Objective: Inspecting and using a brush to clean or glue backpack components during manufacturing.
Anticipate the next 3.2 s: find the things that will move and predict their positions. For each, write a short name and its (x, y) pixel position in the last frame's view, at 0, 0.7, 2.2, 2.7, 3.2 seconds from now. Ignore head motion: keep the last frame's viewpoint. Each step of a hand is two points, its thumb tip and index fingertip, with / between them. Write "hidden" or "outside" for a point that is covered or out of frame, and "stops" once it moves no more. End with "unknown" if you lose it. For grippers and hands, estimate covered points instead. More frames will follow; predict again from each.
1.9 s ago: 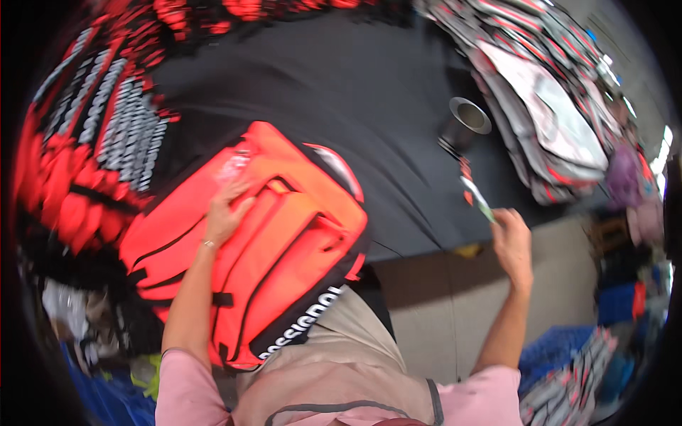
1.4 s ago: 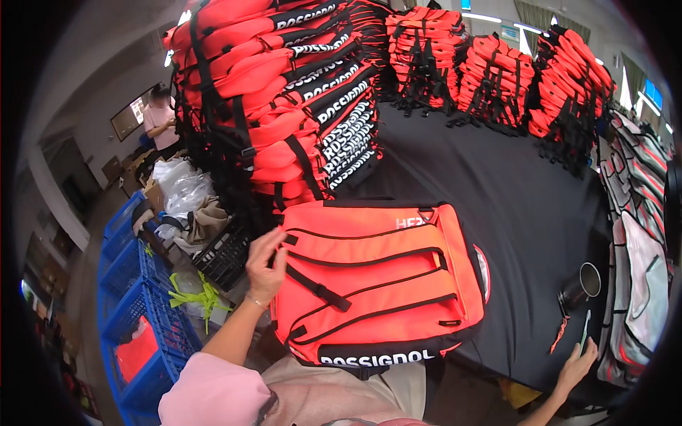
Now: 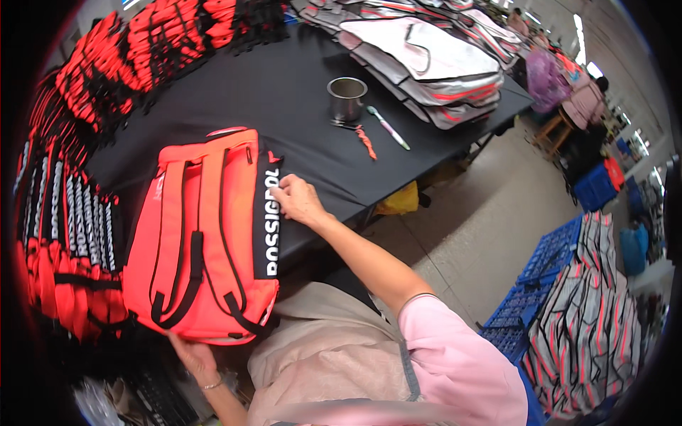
red Rossignol backpack: (205, 236) (198, 228) (206, 207) (153, 145) hidden
left hand: (167, 331)/(175, 315) (157, 288)/(155, 281) (159, 263)/(161, 258) (87, 106)/(83, 120) unknown
right hand: (269, 189)/(281, 191) (260, 183)/(284, 171) (261, 186)/(281, 185) (246, 126)/(250, 131) unknown

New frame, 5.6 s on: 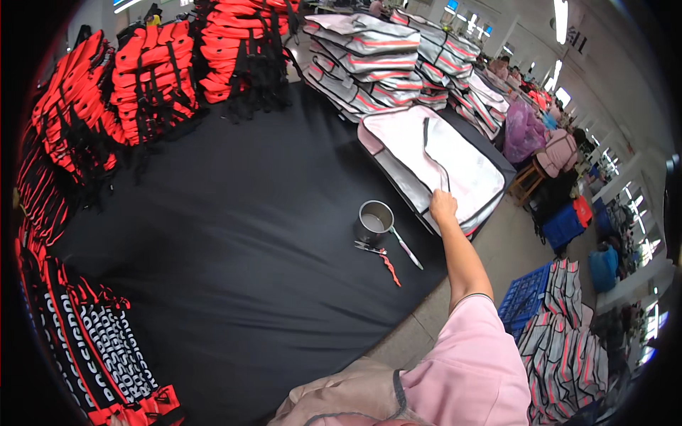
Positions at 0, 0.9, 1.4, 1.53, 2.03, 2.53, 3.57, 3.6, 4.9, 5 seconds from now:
pale pink inside-out backpack: (432, 165) (212, 130) (193, 286) (203, 281) (217, 350) (254, 352) (251, 370) (251, 372) outside outside
black thread snips with orange cord: (370, 248) (370, 248) (370, 248) (370, 248) (370, 248) (370, 248) (360, 260) (359, 264) (241, 403) (241, 414)
left hand: (127, 420)/(110, 412) (208, 349)/(204, 336) (233, 338)/(212, 328) (235, 345)/(220, 334) (253, 373)/(237, 365) (239, 388)/(221, 377) (261, 394)/(248, 385) (261, 395)/(248, 387) stops
right hand: (432, 198)/(435, 198) (306, 114)/(301, 106) (273, 324)/(250, 293) (279, 307)/(263, 291) (267, 281)/(271, 276) (299, 301)/(289, 297) (360, 255)/(364, 248) (359, 259)/(363, 253) (236, 397)/(242, 380) (239, 409)/(244, 386)

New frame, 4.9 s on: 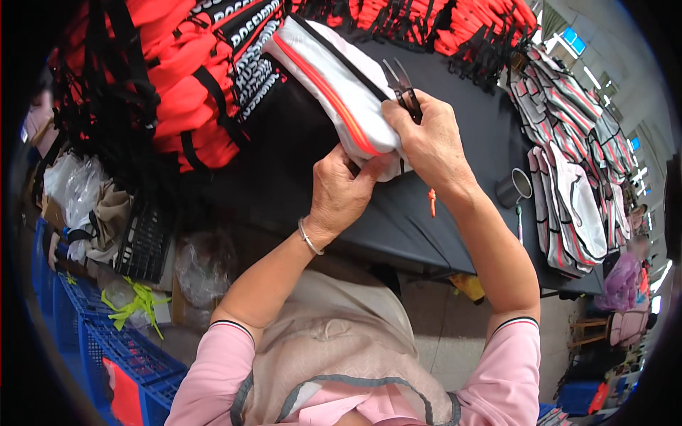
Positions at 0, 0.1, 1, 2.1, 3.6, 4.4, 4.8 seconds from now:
pale pink inside-out backpack: (339, 94) (342, 92) (327, 150) (358, 165) (372, 197) (372, 204) (372, 205)
black thread snips with orange cord: (405, 94) (399, 90) (322, 136) (515, 138) (358, 217) (350, 219) (357, 219)
left hand: (389, 153)/(377, 144) (388, 149)/(378, 144) (329, 184)/(335, 201) (253, 175)/(242, 151) (312, 202)/(318, 196) (329, 227)/(344, 216) (327, 227)/(342, 216)
right hand: (385, 106)/(393, 116) (380, 107)/(395, 114) (337, 145)/(349, 139) (498, 136)/(502, 144) (359, 222)/(362, 217) (361, 228)/(368, 218) (365, 229)/(374, 223)

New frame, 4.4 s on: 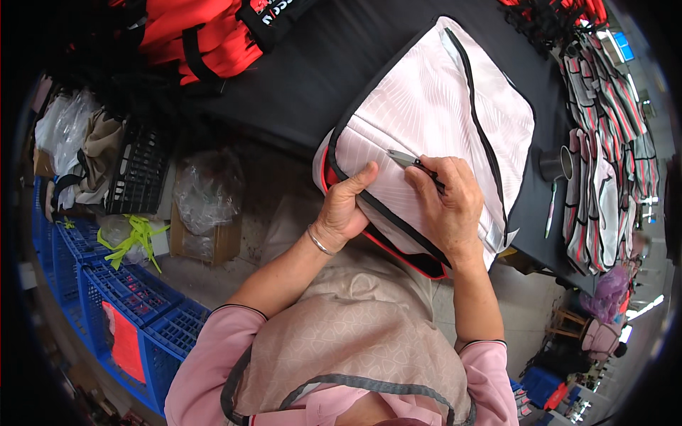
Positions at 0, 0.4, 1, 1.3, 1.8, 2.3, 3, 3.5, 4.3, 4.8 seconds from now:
pale pink inside-out backpack: (428, 144) (428, 145) (427, 144) (426, 146) (421, 142) (423, 145) (424, 152) (422, 154) stops
black thread snips with orange cord: (413, 164) (420, 164) (411, 165) (422, 166) (439, 139) (424, 148) (418, 192) (419, 191) (398, 152) (443, 227)
left hand: (373, 163)/(390, 151) (371, 163)/(387, 150) (370, 166)/(383, 151) (370, 166)/(383, 152) (348, 143)/(350, 130) (378, 191)/(370, 169) (380, 193)/(382, 179) (377, 191)/(381, 177) (394, 216)/(385, 195) (400, 208)/(407, 193)
right hand: (415, 173)/(427, 162) (419, 175)/(430, 168) (412, 175)/(424, 167) (422, 169)/(433, 163) (441, 141)/(437, 148) (425, 154)/(425, 152) (416, 201)/(431, 193) (417, 200)/(431, 192) (382, 161)/(403, 145) (441, 230)/(454, 222)

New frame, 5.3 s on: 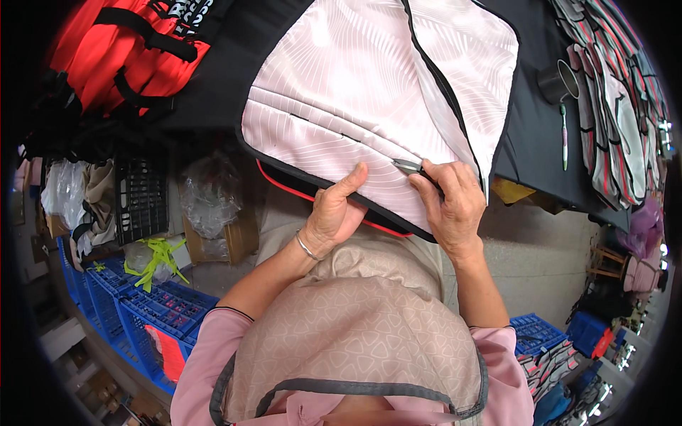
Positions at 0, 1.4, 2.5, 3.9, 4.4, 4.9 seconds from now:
pale pink inside-out backpack: (378, 106) (378, 102) (368, 100) (366, 105) (365, 107) (367, 95)
black thread snips with orange cord: (417, 169) (367, 139) (438, 141) (446, 183) (429, 216) (407, 167)
left hand: (363, 164)/(376, 146) (320, 148)/(368, 136) (384, 182)/(383, 165) (378, 179)/(382, 164) (339, 152)/(372, 148) (345, 148)/(377, 147)
right hand: (412, 178)/(426, 168) (375, 151)/(385, 137) (426, 138)/(426, 134) (437, 190)/(437, 181) (405, 229)/(408, 207) (408, 173)/(422, 166)

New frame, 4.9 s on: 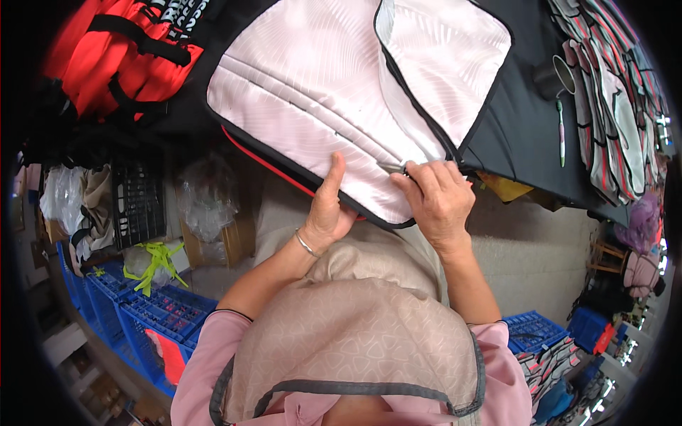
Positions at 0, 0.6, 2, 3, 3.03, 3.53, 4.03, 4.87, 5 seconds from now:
pale pink inside-out backpack: (357, 98) (350, 95) (354, 80) (365, 101) (365, 102) (384, 85) (366, 96) (357, 91) (358, 90)
green and white toothbrush: (562, 133) (562, 133) (561, 86) (570, 90) (568, 83) (582, 97) (520, 54) (356, 3) (352, 6)
black thread snips with orange cord: (397, 169) (512, 126) (520, 101) stops
left hand: (335, 153)/(368, 150) (267, 180)/(276, 170) (261, 173)/(278, 168) (296, 211)/(300, 197) (298, 214)/(303, 200) (331, 120)/(326, 115) (340, 8)/(348, 10) (310, 15)/(313, 13) (311, 15)/(315, 14)
right hand: (399, 175)/(414, 168) (505, 118)/(509, 112) (569, 88)/(571, 89) (577, 92)/(580, 92) (579, 91)/(581, 92) (590, 115)/(592, 111) (527, 86)/(528, 76) (381, 24)/(382, 20) (378, 26)/(380, 24)

